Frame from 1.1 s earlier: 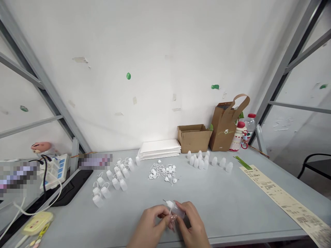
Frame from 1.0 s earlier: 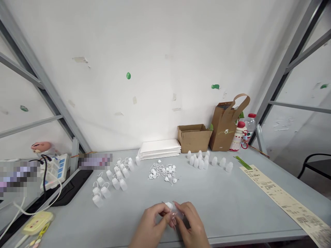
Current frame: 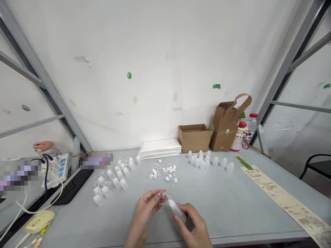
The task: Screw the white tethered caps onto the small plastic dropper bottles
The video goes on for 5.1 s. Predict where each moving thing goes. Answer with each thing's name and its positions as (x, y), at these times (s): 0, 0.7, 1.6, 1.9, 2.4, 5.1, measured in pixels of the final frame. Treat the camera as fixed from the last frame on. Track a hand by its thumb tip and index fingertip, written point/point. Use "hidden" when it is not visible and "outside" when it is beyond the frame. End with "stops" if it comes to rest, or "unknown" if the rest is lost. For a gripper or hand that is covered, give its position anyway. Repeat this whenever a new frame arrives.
small translucent dropper bottle: (177, 211) (176, 216) (177, 214) (176, 215) (175, 216) (89, 192)
left hand: (161, 191)/(163, 190) (161, 191)/(162, 192) (165, 193)/(165, 195) (164, 194)/(165, 196) (165, 198)/(164, 194) (93, 191)/(92, 187)

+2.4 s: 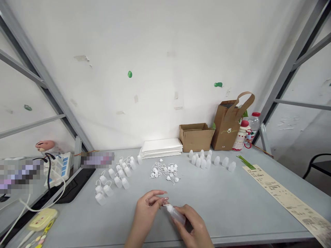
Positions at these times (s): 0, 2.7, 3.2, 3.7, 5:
small translucent dropper bottle: (176, 215) (91, 190) stops
small translucent dropper bottle: (232, 167) (232, 167) (232, 167) (232, 167) (190, 201)
left hand: (166, 197)/(166, 193) (95, 190)/(94, 186) (88, 201)/(84, 194) unknown

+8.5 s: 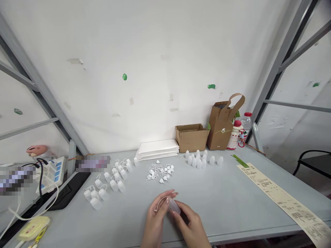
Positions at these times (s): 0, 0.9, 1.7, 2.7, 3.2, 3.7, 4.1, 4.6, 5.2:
small translucent dropper bottle: (174, 206) (175, 207) (175, 210) (176, 210) (175, 215) (174, 205) (176, 206) (175, 207) (178, 202)
white tether strap with ring: (161, 200) (166, 200) (164, 196) (166, 195) (166, 200) (167, 193) (173, 189) (169, 192) (173, 190)
left hand: (169, 197)/(173, 194) (168, 199)/(175, 193) (172, 200)/(178, 197) (169, 202)/(175, 194) (171, 205)/(175, 197) (176, 204)/(176, 199) (175, 204)/(177, 192) (171, 202)/(176, 194) (166, 195)/(172, 186)
right hand: (172, 212)/(168, 204) (172, 212)/(171, 208) (173, 213)/(171, 210) (173, 214)/(173, 215) (173, 222)/(170, 219) (173, 213)/(173, 211) (174, 211)/(172, 208) (172, 212)/(173, 212) (176, 207)/(178, 209)

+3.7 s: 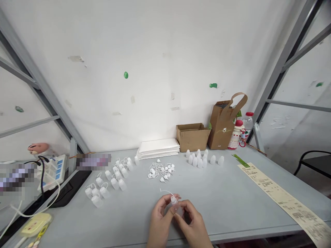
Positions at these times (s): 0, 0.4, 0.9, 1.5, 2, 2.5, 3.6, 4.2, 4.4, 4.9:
small translucent dropper bottle: (174, 204) (176, 205) (175, 206) (178, 201) (180, 200) (179, 202) (174, 210) (177, 204) (177, 202) (176, 202)
white tether strap with ring: (168, 192) (173, 188) (169, 191) (173, 189) (172, 185) (171, 188) (168, 198) (170, 195) (169, 193) (168, 200)
white needle-tip cap: hidden hidden hidden hidden hidden (158, 184) (170, 203) (170, 196) stops
left hand: (177, 202)/(177, 198) (176, 203)/(177, 191) (172, 201)/(177, 193) (166, 193)/(172, 185) (157, 185)/(166, 183) (160, 185)/(163, 181) (172, 197)/(170, 199) (171, 194)/(171, 194) (170, 193)/(170, 192) (168, 192)/(167, 194)
right hand: (174, 211)/(173, 209) (174, 209)/(173, 207) (173, 210)/(174, 210) (177, 206)/(178, 207) (177, 204)/(178, 203) (179, 208)/(174, 202) (172, 215)/(171, 212) (181, 199)/(175, 200) (177, 205)/(178, 204) (176, 207)/(176, 204)

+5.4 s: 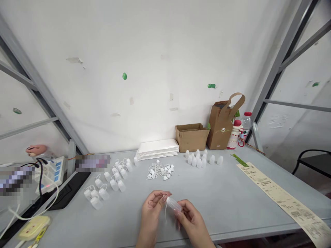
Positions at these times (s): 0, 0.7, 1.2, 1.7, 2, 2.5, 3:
small translucent dropper bottle: (174, 205) (182, 196) (182, 197) (175, 205) (174, 207) (173, 208) (173, 205)
white tether strap with ring: (166, 209) (173, 198) (175, 199) (160, 196) stops
white needle-tip cap: (167, 199) (176, 187) (176, 188) (167, 200) stops
left hand: (167, 194)/(166, 195) (176, 204)/(175, 199) (176, 208)/(176, 208) (157, 193)/(156, 187) (158, 194)/(158, 188) (159, 192)/(158, 192) (162, 194)/(163, 191)
right hand: (175, 208)/(174, 211) (184, 201)/(182, 196) (183, 202)/(183, 199) (177, 211)/(176, 207) (175, 212)/(174, 209) (174, 212)/(173, 211) (176, 209)/(174, 209)

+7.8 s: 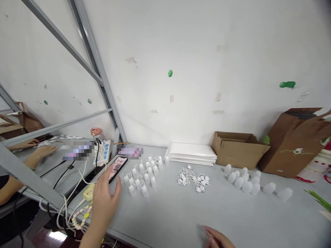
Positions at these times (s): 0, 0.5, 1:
left hand: (120, 180)/(115, 166) (177, 223)/(179, 206) (180, 224)/(181, 206)

